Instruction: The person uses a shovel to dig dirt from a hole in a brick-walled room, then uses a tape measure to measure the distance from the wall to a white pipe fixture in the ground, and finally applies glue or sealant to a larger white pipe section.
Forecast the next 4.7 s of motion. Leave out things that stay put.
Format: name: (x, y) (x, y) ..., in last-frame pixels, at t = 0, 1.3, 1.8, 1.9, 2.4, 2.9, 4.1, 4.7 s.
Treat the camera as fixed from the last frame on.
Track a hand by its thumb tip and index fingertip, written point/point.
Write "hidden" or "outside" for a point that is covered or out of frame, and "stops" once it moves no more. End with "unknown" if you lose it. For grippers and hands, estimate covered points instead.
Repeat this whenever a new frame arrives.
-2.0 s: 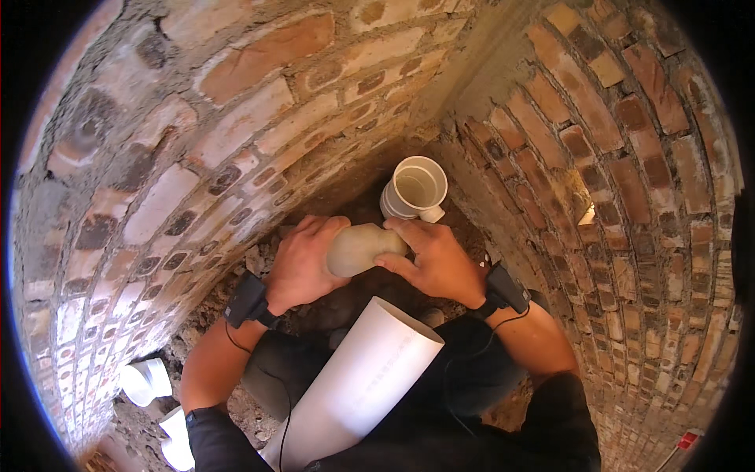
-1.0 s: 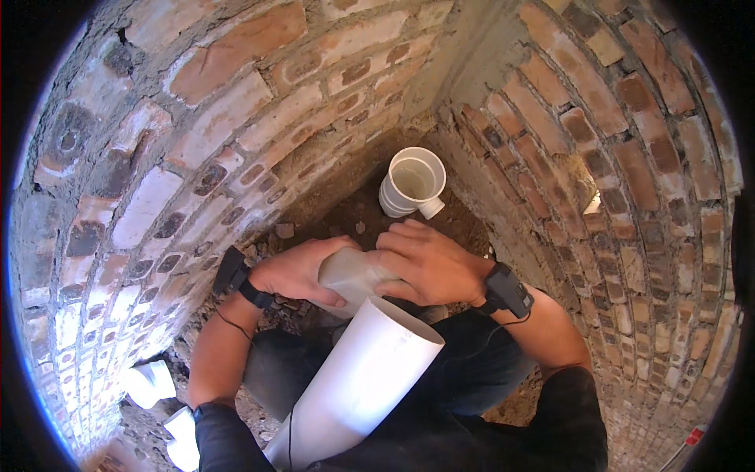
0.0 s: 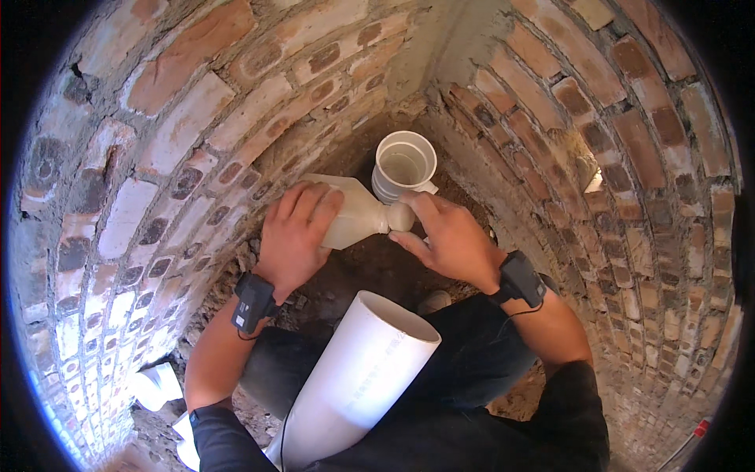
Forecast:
translucent plastic glue bottle: (343, 211) (345, 200) (324, 191) (323, 193) (325, 192) (324, 195) (333, 198) (347, 206)
bottle cap with applicator brush: (400, 217) (455, 154) (407, 147) (419, 151) (403, 170) (402, 141) (412, 174) (407, 187)
left hand: (324, 238)/(337, 191) (347, 219)/(328, 175) (329, 209)/(305, 169) (328, 211)/(304, 170) (328, 215)/(306, 173) (328, 214)/(305, 172) (325, 218)/(315, 176) (332, 230)/(332, 182)
right hand: (400, 234)/(405, 197) (460, 151)/(456, 148) (408, 159)/(411, 136) (417, 158)/(425, 137) (401, 180)/(408, 163) (422, 148)/(401, 138) (417, 186)/(418, 160) (410, 205)/(403, 181)

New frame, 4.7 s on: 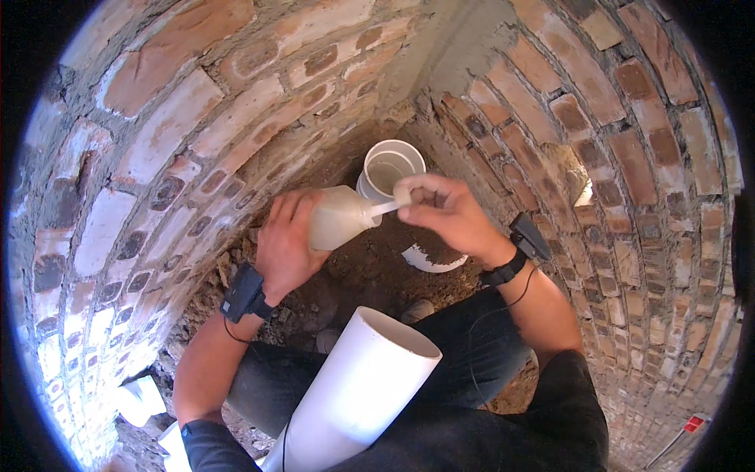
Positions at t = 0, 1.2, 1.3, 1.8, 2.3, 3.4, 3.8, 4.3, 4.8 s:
translucent plastic glue bottle: (336, 217) (318, 201) stops
bottle cap with applicator brush: (400, 198) (406, 152) (425, 162) (408, 174) (400, 153) (411, 144) (408, 163) (408, 176) (404, 169)
left hand: (319, 241)/(321, 191) (315, 221)/(298, 178) (315, 222)/(297, 179) (316, 222)/(297, 177) (314, 222)/(296, 178) (318, 225)/(301, 178) (317, 226)/(301, 179) (315, 225)/(301, 180) (310, 230)/(299, 182)
right hand: (403, 218)/(395, 192) (405, 161)/(404, 140) (421, 168)/(426, 143) (413, 184)/(411, 174) (409, 162)/(394, 152) (411, 156)/(410, 133) (406, 172)/(415, 159) (412, 174)/(413, 169) (403, 175)/(406, 158)

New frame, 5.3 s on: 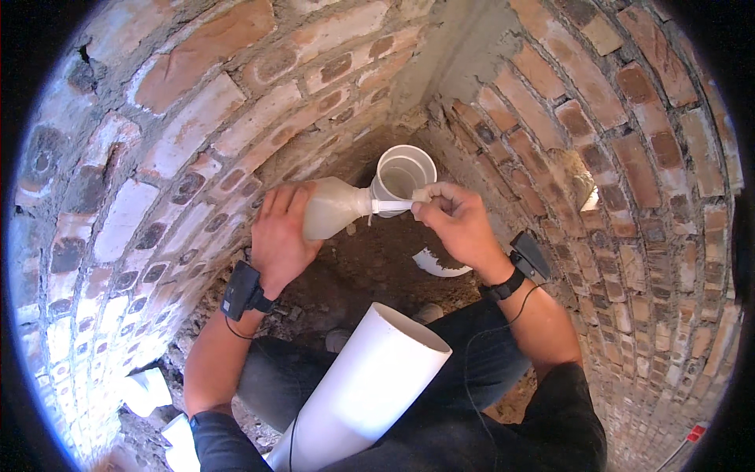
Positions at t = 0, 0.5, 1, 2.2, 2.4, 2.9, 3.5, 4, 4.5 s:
translucent plastic glue bottle: (330, 206) (341, 211) (339, 213) (327, 191) (326, 192) (321, 192) (328, 191) stops
bottle cap with applicator brush: (414, 202) (394, 210) (403, 196) (417, 271) (465, 294) (465, 311) (467, 314) (396, 251) (439, 321)
left hand: (314, 232)/(312, 183) (314, 232)/(337, 193) (330, 235)/(320, 185) (335, 214)/(314, 164) stops
right hand: (414, 208)/(416, 192) (392, 223)/(388, 196) (404, 208)/(406, 183) (428, 295)/(424, 251) (475, 323)/(467, 280) (473, 328)/(473, 291) (477, 306)/(463, 300) (410, 244)/(396, 234) (467, 329)/(426, 314)

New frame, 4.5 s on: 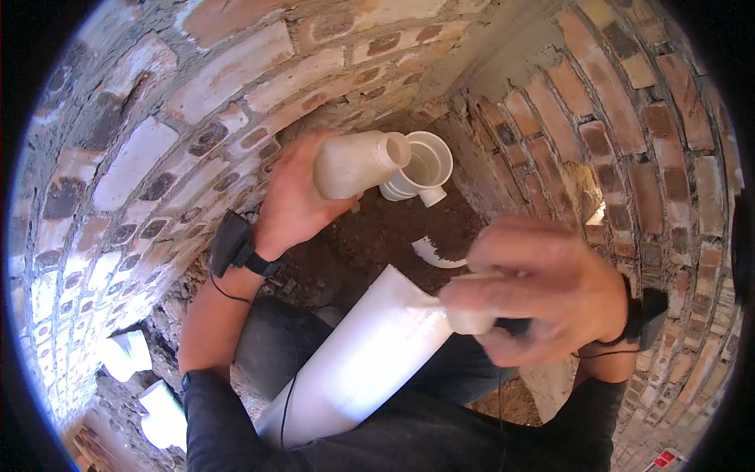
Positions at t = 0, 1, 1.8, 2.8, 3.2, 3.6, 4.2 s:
translucent plastic glue bottle: (354, 164) (349, 165) (350, 162) (354, 168) (368, 178) (248, 253) (214, 277)
bottle cap with applicator brush: (464, 307) (473, 328) (433, 265) (463, 223) (441, 176) (249, 238) (200, 276)
left hand: (354, 189)/(337, 132) (351, 187)/(340, 135) (353, 186)/(335, 132) (353, 194)/(337, 136) (354, 204)/(352, 139) (260, 279)/(221, 230) (221, 287)/(196, 276)
right hand: (486, 319)/(456, 299) (489, 332)/(480, 310) (449, 260)/(428, 254) (481, 244)/(470, 195) (445, 192)/(448, 144) (561, 280)/(580, 207) (416, 419)/(386, 408)

